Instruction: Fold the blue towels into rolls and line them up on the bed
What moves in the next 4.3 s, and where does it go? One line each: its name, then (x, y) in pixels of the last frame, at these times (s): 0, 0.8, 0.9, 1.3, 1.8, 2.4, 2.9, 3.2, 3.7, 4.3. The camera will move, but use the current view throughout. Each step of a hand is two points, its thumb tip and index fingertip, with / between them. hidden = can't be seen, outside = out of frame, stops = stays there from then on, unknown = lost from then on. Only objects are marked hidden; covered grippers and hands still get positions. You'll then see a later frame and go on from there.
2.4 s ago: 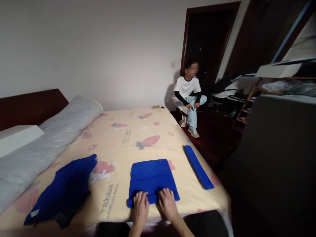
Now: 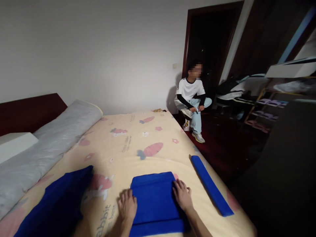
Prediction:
left hand: (133, 195)/(133, 189) (142, 190)/(145, 180) (147, 190)/(150, 179) (125, 188)/(126, 181) (147, 234)/(154, 224) (133, 234)/(142, 220) (132, 232)/(139, 227) (131, 229)/(136, 224) (148, 226)/(154, 216) (152, 220)/(156, 213)
right hand: (173, 188)/(171, 181) (158, 188)/(156, 180) (154, 189)/(152, 181) (177, 180)/(175, 174) (168, 236)/(159, 225) (185, 226)/(175, 216) (181, 220)/(178, 219) (182, 219)/(178, 216) (164, 227)/(159, 222) (159, 221)/(154, 217)

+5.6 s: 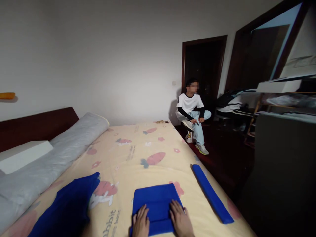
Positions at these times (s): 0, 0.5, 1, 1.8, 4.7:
blue towel: (158, 208) (158, 210) (158, 209) (157, 214) (156, 216)
left hand: (145, 220)/(150, 209) outside/(159, 230) unknown
right hand: (170, 213)/(168, 206) (168, 236)/(162, 226) (181, 232)/(174, 220) (170, 230)/(164, 218) (176, 226)/(169, 214)

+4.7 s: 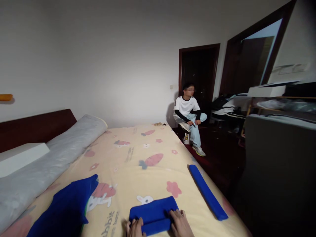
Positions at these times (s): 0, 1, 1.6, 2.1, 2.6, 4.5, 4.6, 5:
blue towel: (155, 216) (153, 214) (153, 214) (153, 217) (153, 221) (159, 214) (159, 215) (166, 215)
left hand: (139, 234)/(142, 220) (136, 225)/(136, 212) (137, 235)/(141, 218) (135, 224)/(139, 215) (147, 232)/(150, 211) outside/(158, 221) outside/(158, 221) outside/(163, 225)
right hand: (174, 224)/(168, 213) (172, 218)/(169, 204) (176, 220)/(169, 206) (171, 213)/(165, 203) (160, 228)/(153, 209) (156, 206)/(162, 197) (156, 204)/(162, 196) (159, 198)/(166, 193)

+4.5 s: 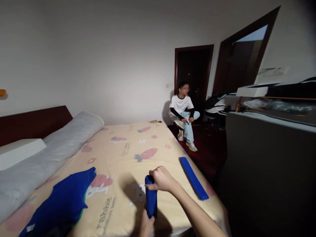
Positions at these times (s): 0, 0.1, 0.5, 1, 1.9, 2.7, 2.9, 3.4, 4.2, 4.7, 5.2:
blue towel: (151, 196) (151, 194) (154, 185) (150, 178) (148, 159) (173, 166) (175, 167) (178, 171) (180, 172) (178, 174) (175, 169)
blue towel: (60, 201) (60, 201) (60, 201) (60, 201) (60, 201) (60, 201) (60, 201) (60, 201) (60, 201) (61, 200) (72, 189)
left hand: (154, 219)/(150, 205) (154, 219)/(151, 205) (158, 223)/(155, 208) (158, 222)/(159, 212) (165, 224)/(159, 206) stops
right hand: (147, 187)/(153, 180) (147, 186)/(153, 180) (151, 181)/(157, 177) (151, 183)/(157, 179) (168, 173)/(174, 171) (190, 188)/(190, 184) (192, 191)/(190, 187) (196, 197)/(194, 196) (194, 198)/(193, 197) (194, 196)/(195, 198) (169, 185)/(167, 183)

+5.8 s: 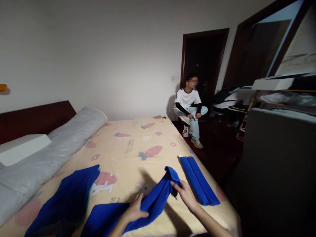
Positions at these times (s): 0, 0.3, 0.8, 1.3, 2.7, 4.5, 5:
blue towel: (141, 212) (146, 195) (146, 192) (143, 182) (145, 188) (141, 176) (135, 160)
right hand: (171, 181)/(173, 188) (184, 169)/(186, 177) (194, 168)/(195, 171) (185, 172)/(187, 175) (194, 169)/(192, 166) (182, 154)/(184, 156) (190, 151)/(190, 151)

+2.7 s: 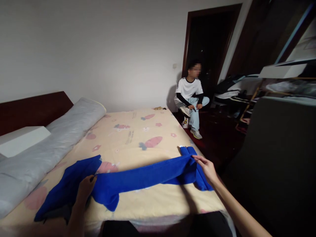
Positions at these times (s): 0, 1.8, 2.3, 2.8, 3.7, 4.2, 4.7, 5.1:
blue towel: (146, 176) (143, 167) (136, 152) (143, 170) (144, 185) stops
left hand: (97, 177)/(95, 181) (94, 161)/(93, 162) (82, 165)/(81, 166) (93, 201)/(93, 201) (88, 210)/(86, 208) (124, 178)/(127, 172) (140, 185)/(139, 176) (99, 195)/(96, 190)
right hand: (195, 158)/(192, 156) (183, 144)/(185, 146) (192, 142)/(191, 142) (191, 177)/(192, 179) (205, 204)/(200, 207) (159, 185)/(155, 178) (150, 187)/(152, 178) (181, 195)/(186, 186)

